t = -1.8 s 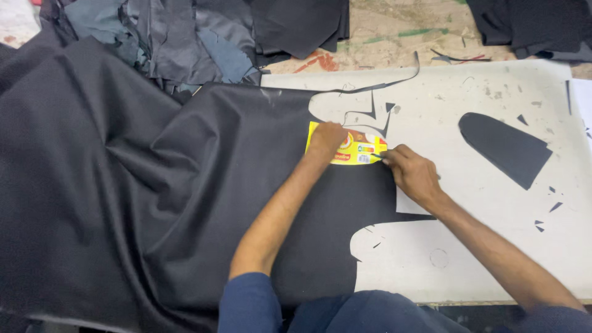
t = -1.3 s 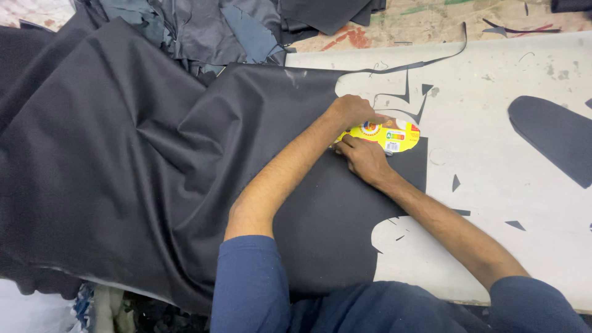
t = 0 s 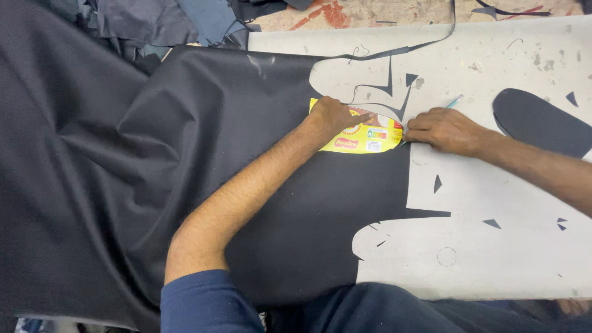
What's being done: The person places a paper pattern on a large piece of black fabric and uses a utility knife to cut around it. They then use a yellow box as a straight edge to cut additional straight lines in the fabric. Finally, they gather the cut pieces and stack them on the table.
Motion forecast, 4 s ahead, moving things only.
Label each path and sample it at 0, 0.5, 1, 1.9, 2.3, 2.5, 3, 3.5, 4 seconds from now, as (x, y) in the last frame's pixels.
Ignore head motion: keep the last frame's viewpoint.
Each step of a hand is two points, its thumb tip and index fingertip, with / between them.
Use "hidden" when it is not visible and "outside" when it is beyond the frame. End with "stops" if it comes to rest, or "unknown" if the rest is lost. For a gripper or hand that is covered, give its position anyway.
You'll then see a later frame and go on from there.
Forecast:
yellow cardboard pattern: (357, 131) (360, 126) (360, 123) (363, 129) (359, 115) (361, 120) (357, 123) (301, 159) (331, 170)
teal utility knife: (450, 105) (421, 64) (360, 80) (333, 67) (373, 31) (400, 86) (407, 100) (381, 114) (457, 86)
rounded black fabric piece: hidden hidden hidden hidden hidden hidden hidden (355, 119) (427, 69)
left hand: (327, 127)/(372, 113) (328, 130)/(376, 107) (353, 134)/(340, 119) (363, 148)/(367, 115) (360, 130)/(362, 110) (347, 134)/(354, 104) (342, 136)/(353, 96) (313, 171)/(301, 158) (338, 187)/(331, 175)
right hand: (424, 140)/(405, 137) (417, 111)/(396, 110) (335, 118)/(322, 113) (337, 115)/(325, 112) (342, 70)/(334, 66) (373, 88)/(372, 79) (396, 105)/(398, 100) (374, 126)/(382, 112) (444, 98)/(462, 78)

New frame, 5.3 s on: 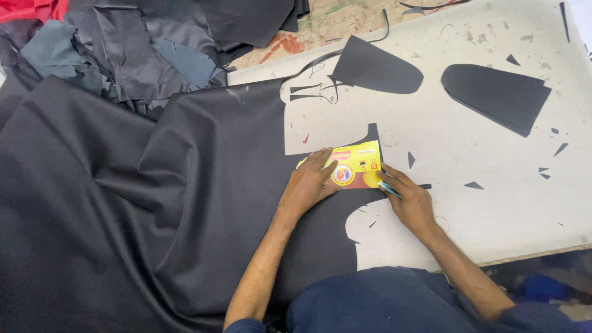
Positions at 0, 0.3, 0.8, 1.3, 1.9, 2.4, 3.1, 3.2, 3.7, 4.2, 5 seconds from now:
yellow cardboard pattern: (344, 166) (343, 165) (340, 160) (337, 159) (336, 156) (339, 156) (346, 159) stops
teal utility knife: (389, 190) (390, 188) (412, 189) (406, 225) (413, 249) (420, 259) (397, 248) (395, 248) (407, 151) (391, 129) (458, 122)
left hand: (337, 189)/(337, 162) (336, 186)/(337, 161) (343, 181)/(354, 155) (348, 175)/(354, 152) (347, 177)/(346, 149) (342, 179)/(341, 149) (349, 181)/(345, 153) (350, 182)/(346, 153) (348, 171)/(348, 150) (354, 176)/(364, 154) (355, 176)/(370, 143)
right hand: (383, 188)/(379, 174) (382, 186)/(381, 172) (414, 196)/(410, 185) (410, 230)/(404, 218) (417, 255)/(410, 240) (422, 266)/(414, 249) (398, 255)/(394, 238) (399, 255)/(393, 237) (412, 157)/(405, 148) (358, 146)/(349, 138) (422, 130)/(412, 123)

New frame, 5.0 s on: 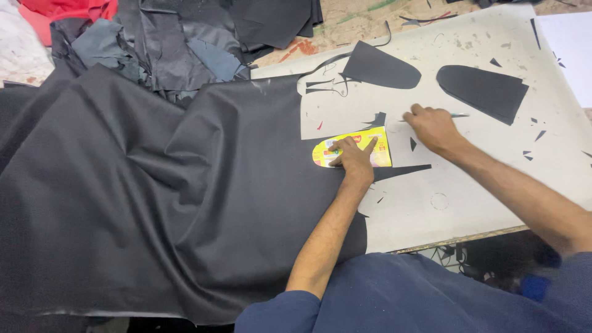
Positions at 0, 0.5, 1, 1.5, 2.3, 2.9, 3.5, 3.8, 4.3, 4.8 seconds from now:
yellow cardboard pattern: (352, 151) (356, 148) (366, 155) (371, 163) (372, 164) (354, 156) (351, 149) (355, 147) (356, 148) (352, 150)
teal utility knife: (451, 116) (400, 164) (335, 182) (329, 178) (338, 173) (351, 147) (366, 118) (314, 112) (315, 109) (360, 116)
left hand: (360, 166)/(374, 136) (359, 152)/(366, 138) (369, 145)/(364, 142) (366, 150)/(379, 150) (368, 154)/(383, 151) (334, 158)/(365, 145) (349, 158)/(336, 141) (352, 152)/(335, 149) (351, 157)/(336, 142) (360, 154)/(332, 145)
right hand: (420, 124)/(411, 118) (406, 169)/(397, 154) (334, 167)/(338, 159) (330, 179)/(334, 171) (340, 183)/(333, 176) (405, 170)/(381, 168) (371, 118)/(356, 120) (324, 143)/(306, 148) (320, 140)/(310, 143) (338, 138)/(325, 135)

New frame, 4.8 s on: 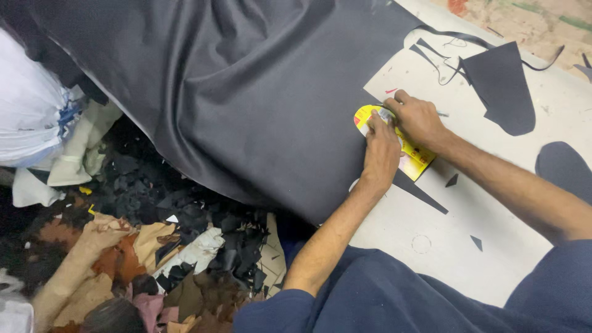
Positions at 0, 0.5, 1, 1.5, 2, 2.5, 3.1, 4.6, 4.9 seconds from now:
yellow cardboard pattern: (396, 141) (395, 138) (367, 51) (364, 53) (361, 56) (362, 57) (363, 57) (351, 57) (353, 57)
teal utility knife: (437, 115) (475, 150) (499, 184) stops
rounded black fabric piece: (500, 87) (500, 87) (500, 87) (500, 87) (490, 102) (497, 97) outside hidden hidden
rounded black fabric piece: hidden hidden (389, 142) (394, 138) (480, 86) (490, 87) outside hidden hidden
left hand: (399, 150)/(385, 120) (396, 150)/(376, 101) (348, 72)/(341, 67) (341, 78)/(333, 71) (338, 81)/(331, 71) (339, 82)/(332, 74) (340, 83)/(333, 75) (332, 81)/(323, 73) (333, 81)/(326, 73)
right hand: (396, 120)/(388, 105) (456, 144)/(449, 131) (451, 151)/(452, 139) (405, 137)/(412, 125) (493, 95)/(502, 85) (495, 88)/(508, 80) outside outside (575, 150)/(584, 136)

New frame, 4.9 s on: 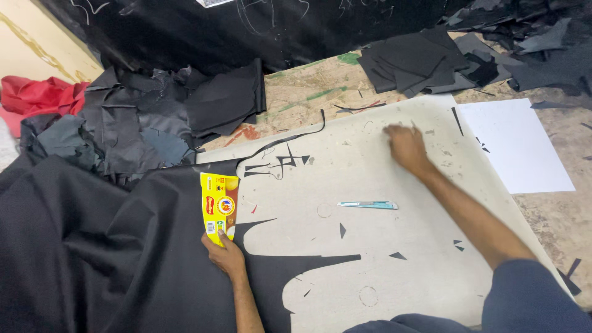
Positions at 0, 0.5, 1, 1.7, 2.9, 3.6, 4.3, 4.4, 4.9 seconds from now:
yellow cardboard pattern: (219, 205) (220, 201) (222, 199) (224, 198) (211, 201) (532, 176) (516, 177) stops
teal utility knife: (369, 205) (372, 204) (353, 218) (317, 300) (556, 250) (590, 206) stops
left hand: (219, 231)/(210, 230) (220, 224)/(209, 223) (227, 221)/(217, 218) (236, 220)/(225, 218) (211, 220)/(199, 220) (504, 213)/(498, 201) (535, 324)/(556, 298) (537, 321)/(559, 297) (536, 313)/(564, 296)
right hand: (393, 142)/(388, 132) (395, 221)/(390, 206) (359, 224)/(362, 218) (325, 304)/(331, 303) (546, 260)/(552, 255) (518, 197)/(548, 171) (509, 200)/(529, 177) (511, 199)/(529, 176) (506, 198)/(526, 174)

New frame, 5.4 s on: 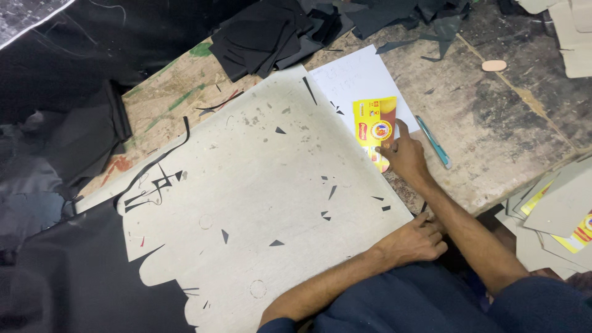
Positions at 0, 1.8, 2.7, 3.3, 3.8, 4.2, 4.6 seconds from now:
stack of rectangular black fabric panels: (260, 40) (268, 33) (285, 146) (305, 162) (319, 160) (311, 162) (316, 159)
rectangular black fabric panel: hidden hidden hidden (294, 169) (275, 165) (157, 217) (213, 203)
right hand: (380, 150)/(401, 120) (284, 52)/(270, 44) (314, 151)/(317, 127) (372, 208)/(367, 184) (354, 180)/(354, 160) (340, 165)/(350, 147) (338, 161)/(338, 150)

